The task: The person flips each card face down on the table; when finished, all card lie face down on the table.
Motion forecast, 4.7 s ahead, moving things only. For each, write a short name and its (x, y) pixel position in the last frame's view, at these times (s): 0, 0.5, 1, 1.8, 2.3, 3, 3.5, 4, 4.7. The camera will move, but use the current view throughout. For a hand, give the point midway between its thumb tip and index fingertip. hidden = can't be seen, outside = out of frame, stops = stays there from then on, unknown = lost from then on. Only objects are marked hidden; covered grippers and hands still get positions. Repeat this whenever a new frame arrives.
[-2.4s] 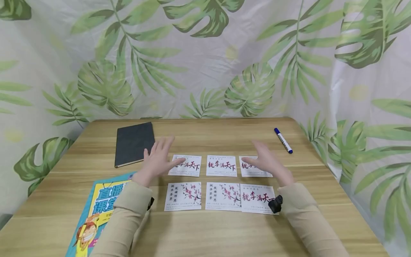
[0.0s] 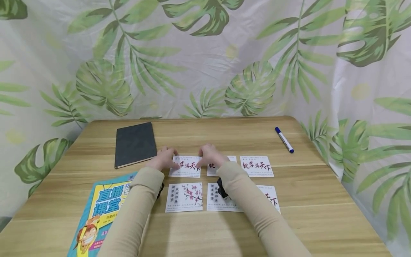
white card with red calligraphy: (186, 166) (185, 166) (185, 166) (184, 165) (184, 161) (188, 155) (186, 157) (183, 159) (180, 159)
left hand: (172, 160) (172, 158) (172, 161) (173, 164) (173, 161) (175, 150) (172, 144) (170, 145) (165, 150)
right hand: (191, 161) (191, 161) (189, 160) (191, 155) (187, 153) (182, 150) (180, 154) (180, 157) (184, 156)

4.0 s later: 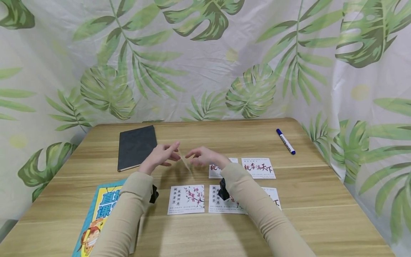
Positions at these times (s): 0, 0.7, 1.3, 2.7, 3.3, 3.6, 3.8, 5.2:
left hand: (172, 147) (166, 153) (169, 157) (181, 148) (201, 155) (205, 159) (206, 159) (201, 153)
right hand: (181, 159) (186, 158) (189, 157) (209, 150) (223, 156) (225, 161) stops

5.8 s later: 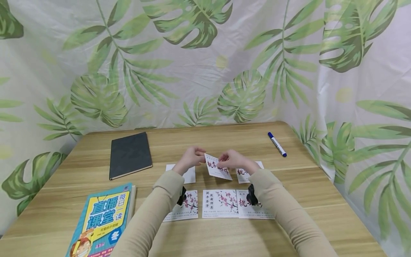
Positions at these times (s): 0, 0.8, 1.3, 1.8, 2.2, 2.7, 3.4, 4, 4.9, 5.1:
left hand: (198, 154) (205, 153) (207, 154) (202, 156) (199, 161) (198, 160) (197, 164) (209, 157) (229, 164) (231, 165)
right hand: (211, 163) (208, 154) (206, 154) (212, 156) (217, 156) (220, 158) (219, 165) (224, 160) (250, 163) (250, 164)

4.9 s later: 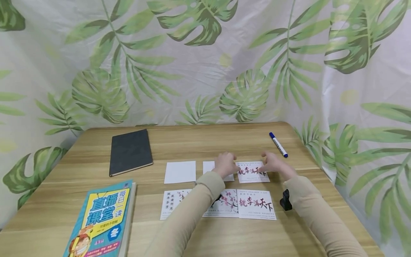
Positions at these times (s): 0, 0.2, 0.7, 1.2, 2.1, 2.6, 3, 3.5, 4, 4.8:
left hand: (230, 163) (232, 164) (234, 167) (234, 167) (229, 157) (234, 157) (238, 158) (240, 158) (242, 158) (240, 164)
right hand: (251, 163) (251, 164) (251, 167) (251, 168) (249, 168) (245, 162) (244, 160) (242, 154) (242, 153) (255, 154)

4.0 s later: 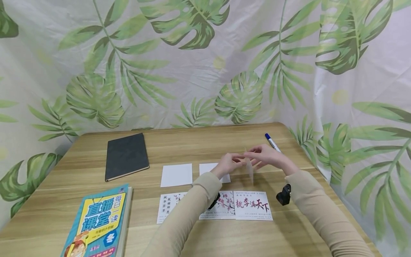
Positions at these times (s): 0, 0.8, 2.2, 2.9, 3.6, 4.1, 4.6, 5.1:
left hand: (237, 160) (235, 165) (232, 166) (235, 176) (233, 192) (233, 194) (234, 193) (236, 191)
right hand: (238, 154) (251, 155) (251, 169) (255, 173) (253, 192) (252, 195) (254, 195) (261, 190)

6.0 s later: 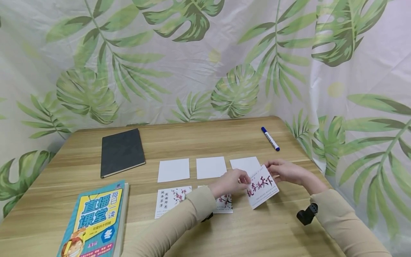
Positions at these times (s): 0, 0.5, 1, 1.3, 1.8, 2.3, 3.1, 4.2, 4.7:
white card with red calligraphy: (261, 187) (258, 185) (254, 181) (251, 184) (248, 185) (254, 190) (258, 196) stops
left hand: (240, 185) (245, 179) (243, 175) (241, 166) (240, 168) (234, 178) (234, 186) (206, 186) (196, 193)
right hand: (256, 170) (249, 174) (246, 176) (245, 177) (246, 179) (252, 181) (253, 185) (229, 184) (219, 190)

